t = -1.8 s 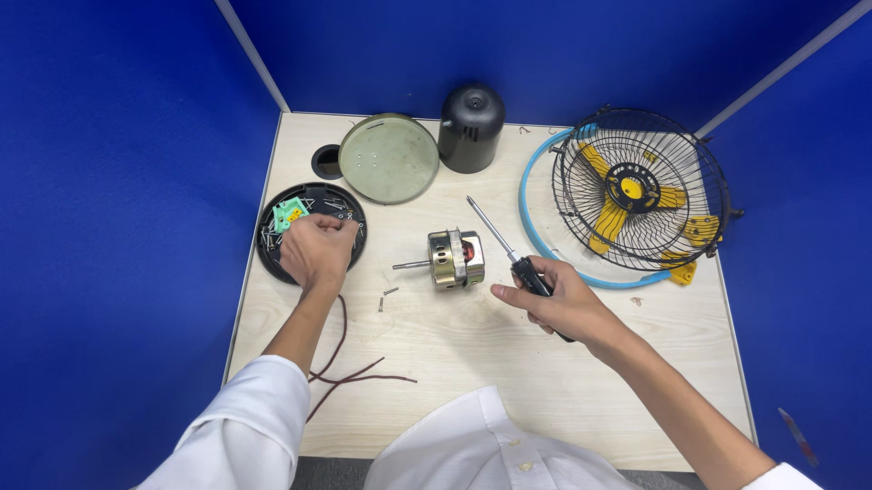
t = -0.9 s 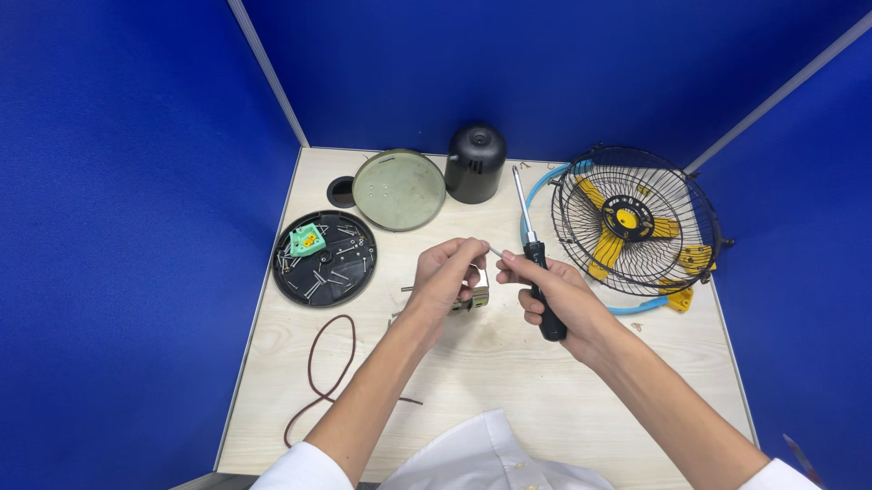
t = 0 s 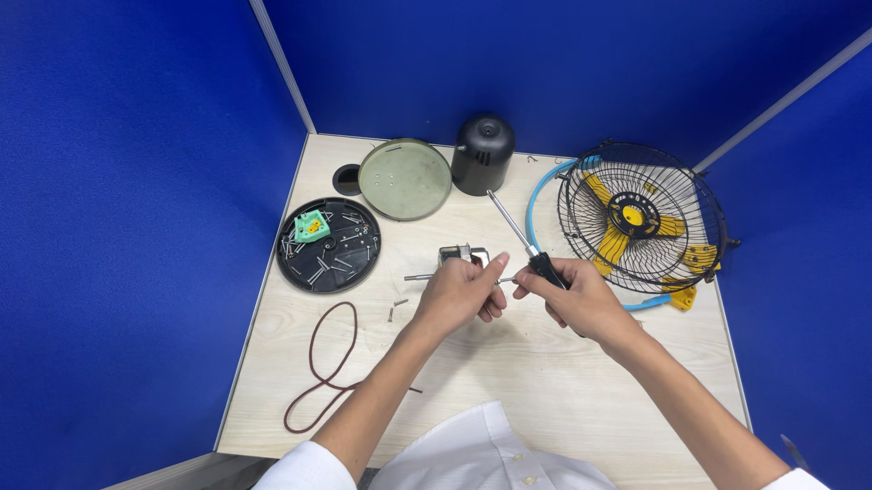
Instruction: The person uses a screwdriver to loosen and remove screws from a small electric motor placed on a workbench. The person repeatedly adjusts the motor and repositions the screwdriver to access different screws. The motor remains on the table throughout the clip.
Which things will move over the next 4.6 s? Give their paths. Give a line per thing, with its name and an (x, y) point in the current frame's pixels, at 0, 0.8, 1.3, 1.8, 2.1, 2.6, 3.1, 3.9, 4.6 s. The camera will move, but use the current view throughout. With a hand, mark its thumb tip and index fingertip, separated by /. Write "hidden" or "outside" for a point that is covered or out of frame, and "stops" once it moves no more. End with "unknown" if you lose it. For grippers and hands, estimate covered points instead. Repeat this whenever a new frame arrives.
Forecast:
black-handled screwdriver: (537, 256) (551, 259) (563, 258) (554, 251) (553, 256) (547, 260) (561, 272) (520, 251) (512, 253)
small metal electric motor: (462, 263) (462, 263) (462, 263) (462, 263) (462, 263) (462, 263) (476, 273) (479, 256) (477, 240)
long silver screw: (505, 280) (520, 282) (524, 276) (521, 271) (529, 261) (513, 288) (527, 289) hidden hidden
left hand: (508, 255)/(501, 301) (518, 267)/(514, 295) (524, 280)/(527, 272) (520, 266)/(512, 277) (529, 252)/(524, 256) (514, 272)/(503, 303) (480, 278)/(479, 309) (458, 244)/(462, 260) (440, 250)/(441, 251)
right hand: (522, 279)/(525, 299) (531, 282)/(526, 285) (536, 278)/(534, 286) (526, 280)/(526, 279) (538, 262)/(528, 282) (525, 294)/(528, 296) (538, 295)/(541, 296) (499, 256)/(497, 269) (491, 269)/(493, 274)

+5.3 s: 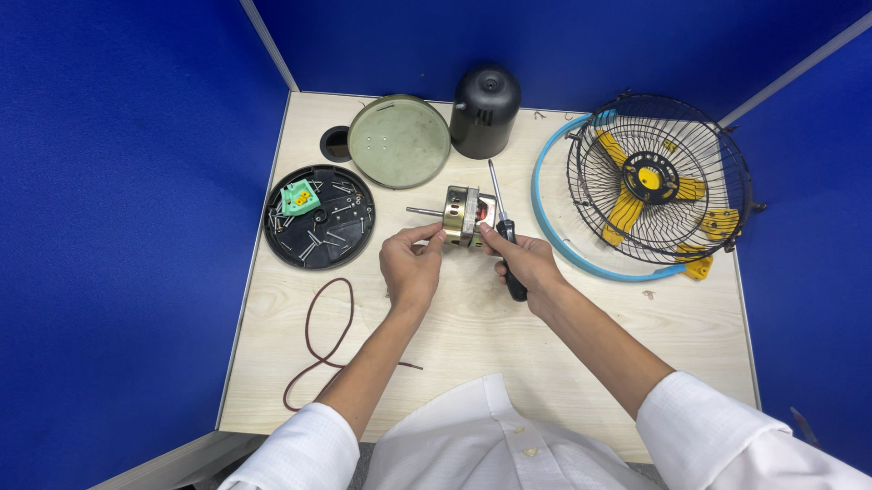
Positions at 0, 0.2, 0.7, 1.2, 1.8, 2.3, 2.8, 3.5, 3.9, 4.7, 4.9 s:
black-handled screwdriver: (505, 225) (506, 225) (509, 223) (520, 223) (528, 218) (500, 225) (490, 225) stops
right hand: (480, 228)/(489, 255) (481, 223)/(490, 250) (482, 236)/(481, 237) (484, 233)/(496, 232) (490, 225)/(498, 224) (479, 236)/(476, 236) (472, 243)/(469, 236) stops

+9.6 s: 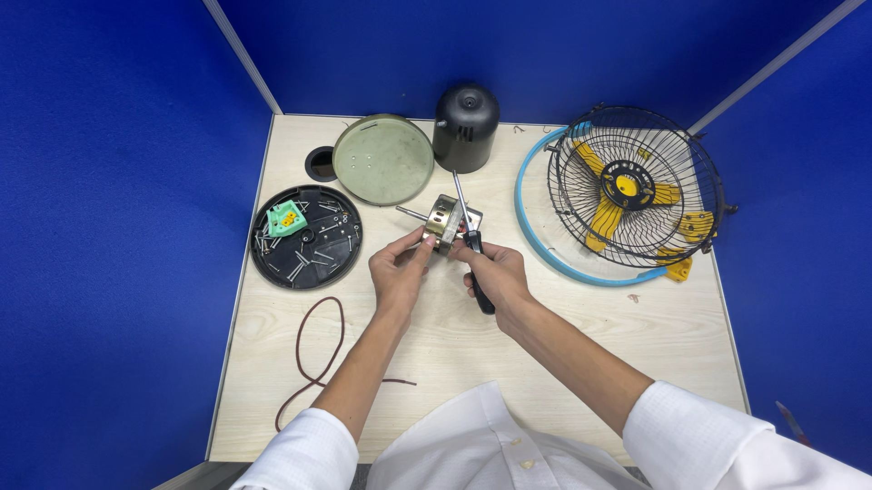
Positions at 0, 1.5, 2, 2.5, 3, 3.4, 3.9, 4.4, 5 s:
black-handled screwdriver: (473, 235) (520, 271) (515, 274) (518, 269) (512, 271) (515, 281) (513, 291) stops
small metal electric motor: (452, 225) (455, 230) (452, 232) (453, 229) (450, 230) (453, 235) (451, 247) stops
left hand: (432, 239)/(427, 230) (436, 231)/(430, 234) (435, 235)/(428, 234) (433, 242)/(428, 234) (430, 231)/(428, 233) (434, 241)/(429, 240) (431, 255)/(427, 250) stops
right hand: (453, 253)/(449, 254) (524, 283)/(532, 279) (518, 293)/(529, 270) (522, 286)/(523, 272) (519, 284)/(519, 274) (520, 296)/(519, 285) (517, 313)/(525, 291) (519, 305)/(521, 295) (527, 309)/(526, 292)

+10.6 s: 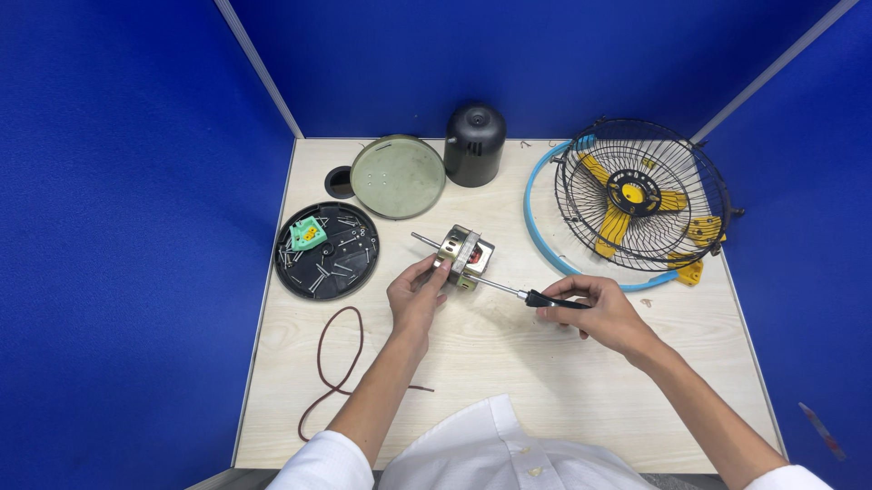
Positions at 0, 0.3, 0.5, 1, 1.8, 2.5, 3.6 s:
right hand: (540, 317)/(543, 304) (544, 308)/(543, 305) (543, 300)/(542, 303) (540, 311)/(543, 303) (537, 315)/(546, 302) (541, 296)/(542, 303) (535, 318)/(541, 296)

